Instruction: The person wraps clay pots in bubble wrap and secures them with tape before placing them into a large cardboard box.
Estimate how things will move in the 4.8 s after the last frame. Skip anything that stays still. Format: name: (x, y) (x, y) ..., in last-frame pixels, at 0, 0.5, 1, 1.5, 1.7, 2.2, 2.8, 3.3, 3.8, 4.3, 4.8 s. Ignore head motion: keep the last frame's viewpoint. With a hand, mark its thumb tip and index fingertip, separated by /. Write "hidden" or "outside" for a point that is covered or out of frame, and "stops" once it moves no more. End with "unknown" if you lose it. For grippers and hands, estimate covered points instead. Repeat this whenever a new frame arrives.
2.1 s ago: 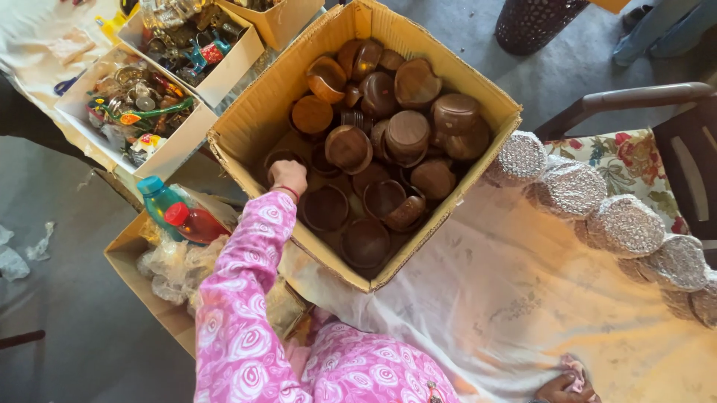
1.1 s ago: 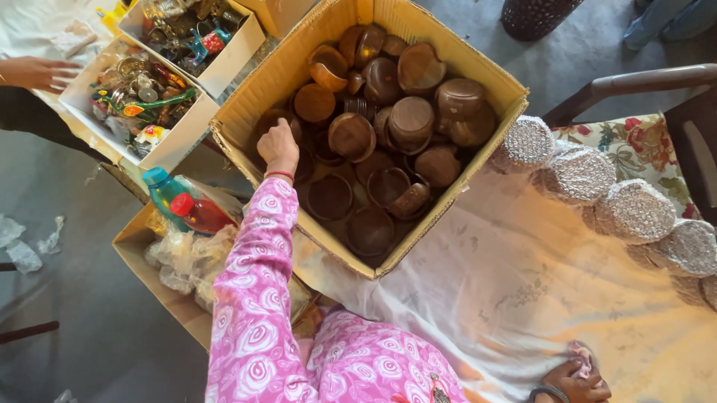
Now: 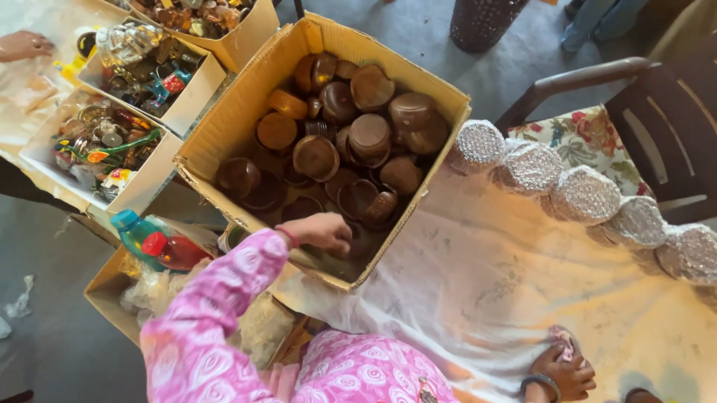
glossy dark brown bowl: (351, 242) (384, 220) (489, 272) (490, 283) (494, 289) (484, 292) (493, 270) (481, 299) (489, 306) (498, 287) (496, 298)
small pink cloth: (562, 341) (549, 339) (539, 341) (539, 343) (537, 326) (510, 282) (504, 292) (502, 281) (515, 306) (514, 314) (504, 281)
left hand: (339, 257)/(342, 249) (366, 227)/(372, 233) (483, 275)/(490, 274) (486, 288)/(491, 286) (487, 293)/(493, 290) (485, 300)/(495, 297) (481, 281)/(488, 279) (480, 300)/(485, 302) (495, 334)/(499, 321) (494, 327)/(490, 316) (493, 336)/(496, 324)
right hand: (559, 351)/(570, 363) (548, 342)/(562, 350) (533, 343)/(549, 337) (532, 347)/(543, 337) (533, 333)/(543, 326) (510, 287)/(513, 278) (494, 306)/(502, 292) (502, 281)/(507, 273) (527, 305)/(525, 300) (505, 322)/(522, 310) (513, 298)/(513, 281)

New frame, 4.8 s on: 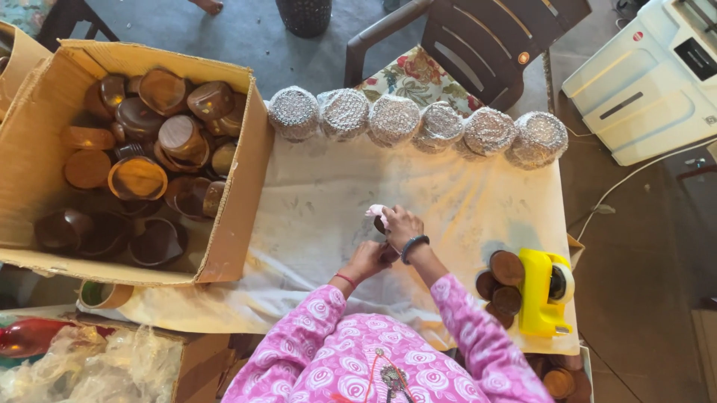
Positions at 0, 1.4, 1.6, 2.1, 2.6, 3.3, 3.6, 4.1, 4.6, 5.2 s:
glossy dark brown bowl: (384, 232) (388, 255) (383, 261) (382, 258) (381, 232) (380, 222) (377, 229) (367, 236) (377, 229) (386, 212)
small pink cloth: (378, 214) (375, 222) (372, 235) (379, 235) (396, 250) (382, 214) (378, 209) (374, 218) (385, 219) (388, 207)
left hand: (391, 264)/(390, 253) (385, 282)/(376, 276) (387, 278)/(384, 267) (385, 277)/(384, 271) (376, 224)/(385, 223) (387, 237)/(389, 226) (385, 245)/(386, 239) (378, 247)/(380, 239) (386, 248)/(387, 239) (400, 238)/(395, 228)
right hand: (389, 224)/(384, 210) (374, 218)/(381, 216) (368, 232)/(374, 223) (379, 230)/(383, 223) (398, 238)/(396, 238) (385, 219)/(389, 209) (380, 199)/(382, 196) (368, 229)/(368, 213) (394, 202)/(395, 206) (390, 208)/(392, 191)

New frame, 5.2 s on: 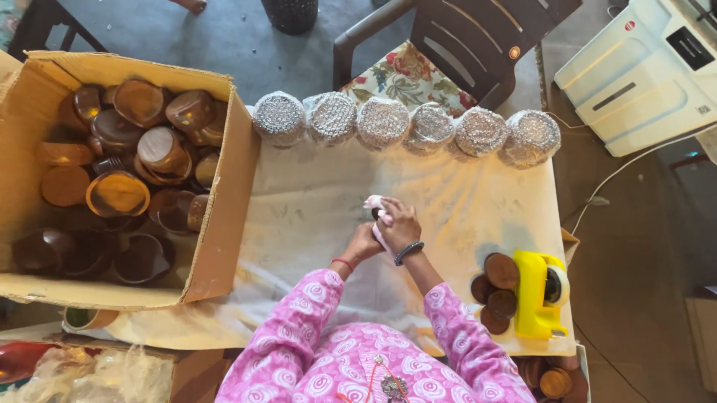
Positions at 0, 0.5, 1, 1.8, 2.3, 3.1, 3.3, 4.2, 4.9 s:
glossy dark brown bowl: (378, 218) (387, 229) (381, 237) (383, 242) (381, 211) (395, 229) (382, 223) (385, 219) (387, 228)
small pink cloth: (379, 215) (413, 199) (382, 208) (385, 211) (401, 212) (409, 201) (391, 202) (412, 189) (402, 193)
left hand: (392, 245)/(387, 234) (383, 251)/(385, 244) (379, 258)/(378, 258) (375, 262)/(375, 262) (394, 250)/(401, 207) (395, 239)/(403, 231) (379, 204)/(390, 210) (365, 199)/(378, 199) (375, 200)/(377, 221)
right hand: (380, 217)/(382, 199) (404, 184)/(403, 191) (383, 211)/(385, 205) (383, 215)/(388, 213) (390, 224)/(405, 203) (410, 199)/(407, 204) (384, 209)/(388, 200) (404, 190)/(406, 186) (410, 196)/(409, 192)

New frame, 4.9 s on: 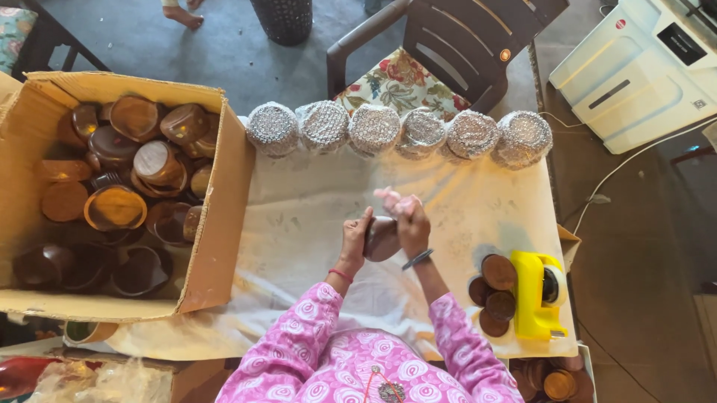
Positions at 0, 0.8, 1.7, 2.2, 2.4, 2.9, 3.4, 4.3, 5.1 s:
glossy dark brown bowl: (382, 238) (375, 224) (376, 230) (375, 228) (378, 226) (395, 223) (381, 215) (385, 217) (386, 225)
small pink cloth: (395, 203) (404, 222) (395, 235) (385, 240) (371, 245) (385, 233) (380, 237) (384, 241) (380, 251)
left hand: (369, 210)/(372, 231) (351, 206)/(385, 205) (367, 221)/(385, 212) (364, 223)/(383, 217) (358, 219)/(372, 206) (368, 208)/(388, 207) (388, 209)/(388, 203) (390, 209)/(389, 196) (389, 220)/(392, 207)
right hand: (403, 206)/(402, 202) (408, 215)/(413, 212) (395, 219)/(389, 227) (387, 220)/(380, 213) (372, 245)/(371, 231) (384, 237)/(382, 229) (392, 215)/(384, 207) (386, 223)/(383, 218) (382, 236)/(378, 223)

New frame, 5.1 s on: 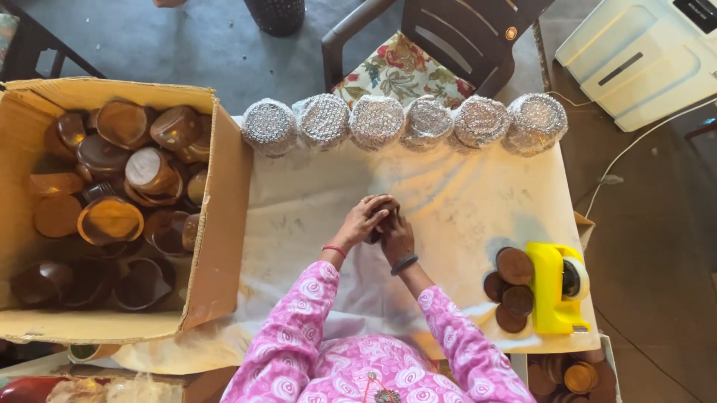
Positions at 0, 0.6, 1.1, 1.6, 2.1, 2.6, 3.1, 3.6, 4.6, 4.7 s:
small pink cloth: (380, 243) (378, 250) (383, 246) (399, 201) (387, 225) (403, 199) (377, 236) (378, 235) (391, 219) (390, 221)
right hand: (381, 228)/(377, 214) (379, 227)/(377, 216) (385, 227)/(378, 221) (389, 220)/(386, 207) (383, 224)/(382, 215) (397, 217)/(392, 205) (377, 239)/(376, 223) (368, 239)/(373, 230) (385, 238)/(383, 216) (379, 236)/(376, 222)

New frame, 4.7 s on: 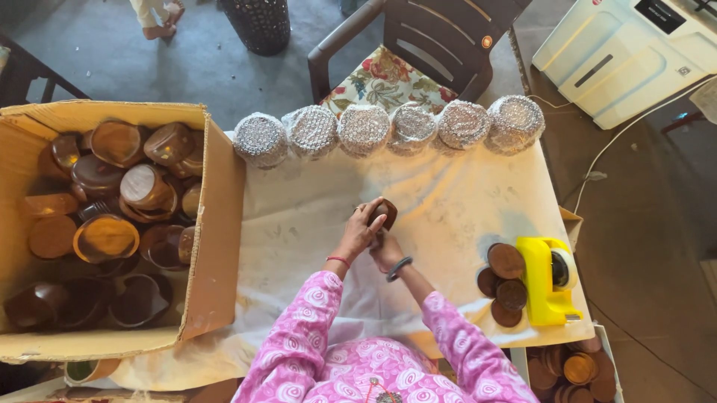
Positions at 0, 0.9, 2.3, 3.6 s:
small pink cloth: (383, 228) (371, 245) hidden (376, 216)
right hand: (373, 244)/(369, 230) (363, 245)/(369, 230) (375, 253)/(373, 227) (375, 227)/(379, 208)

